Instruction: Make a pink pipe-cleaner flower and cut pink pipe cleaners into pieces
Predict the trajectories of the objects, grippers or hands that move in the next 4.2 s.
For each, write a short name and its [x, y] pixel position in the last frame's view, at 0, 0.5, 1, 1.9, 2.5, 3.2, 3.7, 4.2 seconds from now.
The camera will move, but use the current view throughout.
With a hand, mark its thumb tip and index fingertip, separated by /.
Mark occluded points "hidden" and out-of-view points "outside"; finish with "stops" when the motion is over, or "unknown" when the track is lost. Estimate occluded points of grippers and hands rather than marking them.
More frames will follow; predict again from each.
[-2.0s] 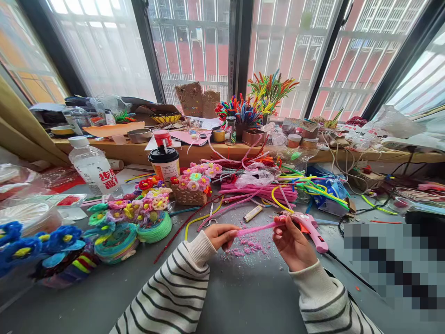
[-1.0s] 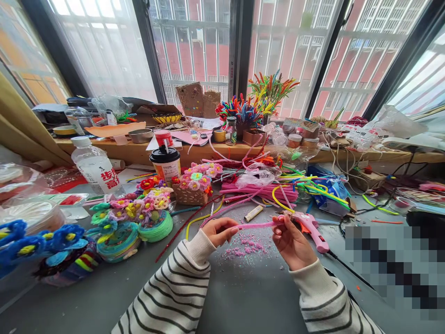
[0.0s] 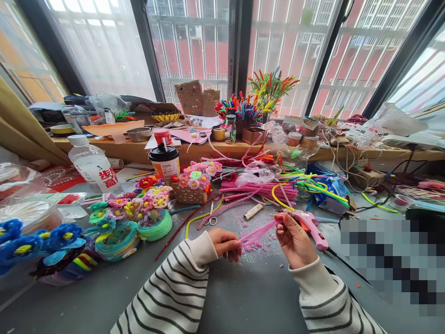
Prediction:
pink pipe cleaner: [257, 232] [256, 229] [255, 229] [252, 224] [253, 220] [257, 225] [256, 221] [233, 195]
left hand: [242, 243]/[241, 257] [241, 239]/[239, 245] [241, 235]/[238, 242] [233, 223]/[231, 222] [231, 225]/[230, 221] [238, 230]/[233, 231] [237, 235]/[236, 237] [221, 214]/[217, 215]
right hand: [286, 218]/[283, 215] [285, 218]/[283, 214] [283, 218]/[281, 214] [286, 216]/[283, 215] [287, 218]/[286, 216] [290, 217]/[289, 212] [289, 215]/[287, 207] [299, 211]/[295, 215]

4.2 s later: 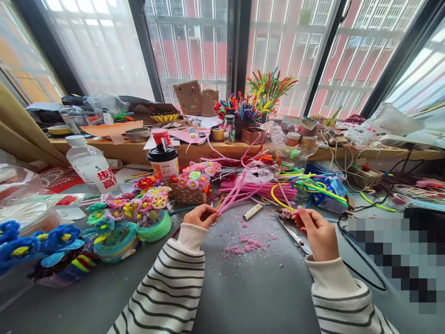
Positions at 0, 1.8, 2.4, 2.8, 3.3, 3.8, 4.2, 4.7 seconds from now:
pink pipe cleaner: [232, 195] [227, 190] [224, 188] [232, 196] [249, 205] [251, 212] stops
large black-handled scissors: [302, 246] [315, 265] [247, 242] [255, 231] [280, 214] [275, 219] stops
left hand: [220, 214]/[216, 215] [213, 207]/[212, 207] [212, 207]/[211, 210] [220, 212]/[218, 214] [229, 223]/[227, 226] [233, 232]/[232, 236] [228, 226]/[230, 227] [229, 225]/[227, 228]
right hand: [298, 211]/[294, 214] [332, 296]/[322, 294] [284, 269]/[260, 285] [289, 253]/[265, 271] [320, 237]/[287, 250] [314, 252]/[282, 260] [316, 250]/[283, 261] [316, 255]/[287, 258]

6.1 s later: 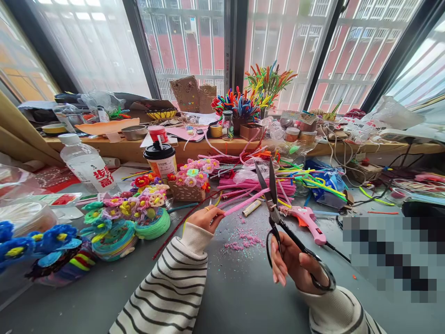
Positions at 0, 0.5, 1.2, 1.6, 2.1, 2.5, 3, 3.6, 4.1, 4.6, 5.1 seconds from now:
pink pipe cleaner: [247, 201] [246, 202] [252, 209] [252, 207] [250, 207] [236, 200] [234, 195] [238, 195] [241, 199] [242, 213] [251, 217]
large black-handled scissors: [275, 217] [273, 219] [279, 215] [279, 214] [277, 220] [287, 218] [298, 247] [314, 260] stops
left hand: [223, 215]/[224, 215] [222, 215]/[223, 215] [229, 223]/[230, 225] [228, 222]/[229, 224] [226, 219]/[227, 221] [223, 215]/[223, 217] [220, 211]/[220, 212] [220, 211]/[220, 212] [225, 216]/[225, 218] [229, 221]/[227, 224] [217, 210]/[217, 209]
right hand: [302, 258]/[279, 253] [296, 258]/[277, 257] [312, 256]/[284, 254] [305, 254]/[283, 251] [289, 251]/[285, 263] [288, 239]/[292, 256] [314, 273]/[305, 262] [341, 287]/[335, 274] [274, 248]/[270, 244] [250, 213]/[245, 216] [253, 215]/[248, 215]

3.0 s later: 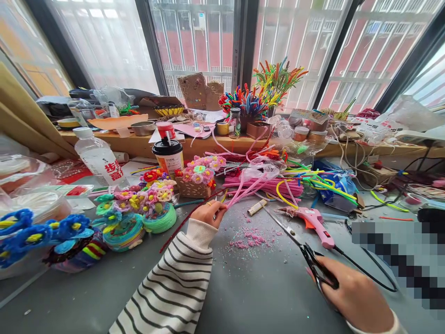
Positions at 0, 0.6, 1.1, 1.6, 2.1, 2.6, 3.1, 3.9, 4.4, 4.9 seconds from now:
pink pipe cleaner: [241, 193] [244, 193] [247, 197] [249, 211] [257, 216] [253, 218] [249, 227] [244, 226] [243, 225] [241, 224]
large black-handled scissors: [305, 249] [321, 263] stops
left hand: [226, 208]/[225, 209] [226, 208]/[225, 209] [231, 213]/[231, 215] [234, 218]/[233, 222] [223, 207]/[222, 206] [238, 225]/[238, 227] [239, 221]/[238, 214] [240, 221]/[238, 219] [238, 219]/[234, 219] [236, 218]/[233, 219]
right hand: [321, 276]/[312, 264] [348, 292]/[343, 278] [281, 248]/[277, 244] [256, 212]/[252, 215] [259, 214]/[254, 214] [268, 209]/[260, 211] [252, 219]/[249, 216] [251, 223]/[244, 224] [247, 227]/[241, 216] [244, 233]/[242, 222]

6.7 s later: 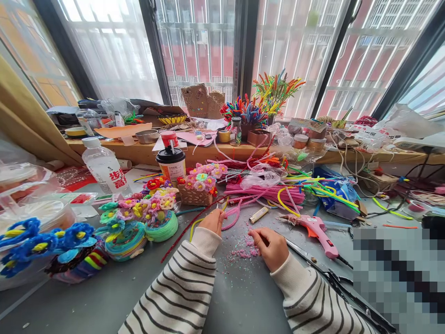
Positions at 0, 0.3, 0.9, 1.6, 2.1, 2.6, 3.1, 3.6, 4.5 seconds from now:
pink pipe cleaner: [225, 214] [226, 218] [237, 230] [226, 219] [222, 216] [223, 217] [218, 213] [214, 210] [232, 218]
short pink pipe cleaner piece: [239, 206] [239, 209] [260, 222] [252, 230] [243, 232] [243, 235] [243, 233] [240, 231] [239, 246]
left hand: [225, 213]/[226, 219] [228, 230]/[223, 223] [240, 236]/[238, 235] [239, 228]/[236, 229] [238, 223]/[232, 223] [239, 227]/[233, 226] [235, 223]/[219, 226] [234, 223]/[217, 225] [238, 223]/[241, 232]
right hand: [253, 232]/[250, 239] [252, 233]/[250, 240] [254, 228]/[251, 226] [256, 228]/[253, 223] [254, 236]/[248, 232] [253, 237]/[246, 234] [244, 242]/[245, 228] [249, 236]/[244, 236] [249, 244]/[242, 236]

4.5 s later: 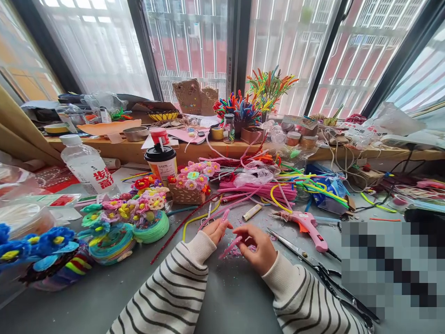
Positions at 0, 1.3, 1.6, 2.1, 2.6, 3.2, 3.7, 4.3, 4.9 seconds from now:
pink pipe cleaner: [225, 217] [239, 240] [241, 234] [239, 238] [237, 231] [194, 203] [190, 201] [202, 210] [220, 222]
long pink pipe cleaner: [224, 208] [224, 208] [224, 208] [224, 208] [224, 208] [224, 208] [224, 208] [225, 202] [281, 225]
left hand: [230, 223]/[233, 231] [238, 242]/[243, 237] [243, 242]/[240, 231] [241, 243]/[237, 241] [233, 228]/[236, 230] [201, 208]/[197, 200] [200, 211]/[196, 203] [203, 215]/[202, 212] [230, 231]/[222, 229]
right hand: [241, 243]/[234, 236] [245, 235]/[242, 227] [246, 232]/[245, 230] [247, 235]/[240, 229] [249, 235]/[241, 229] outside outside [214, 310]/[205, 310] [273, 218]/[262, 214]

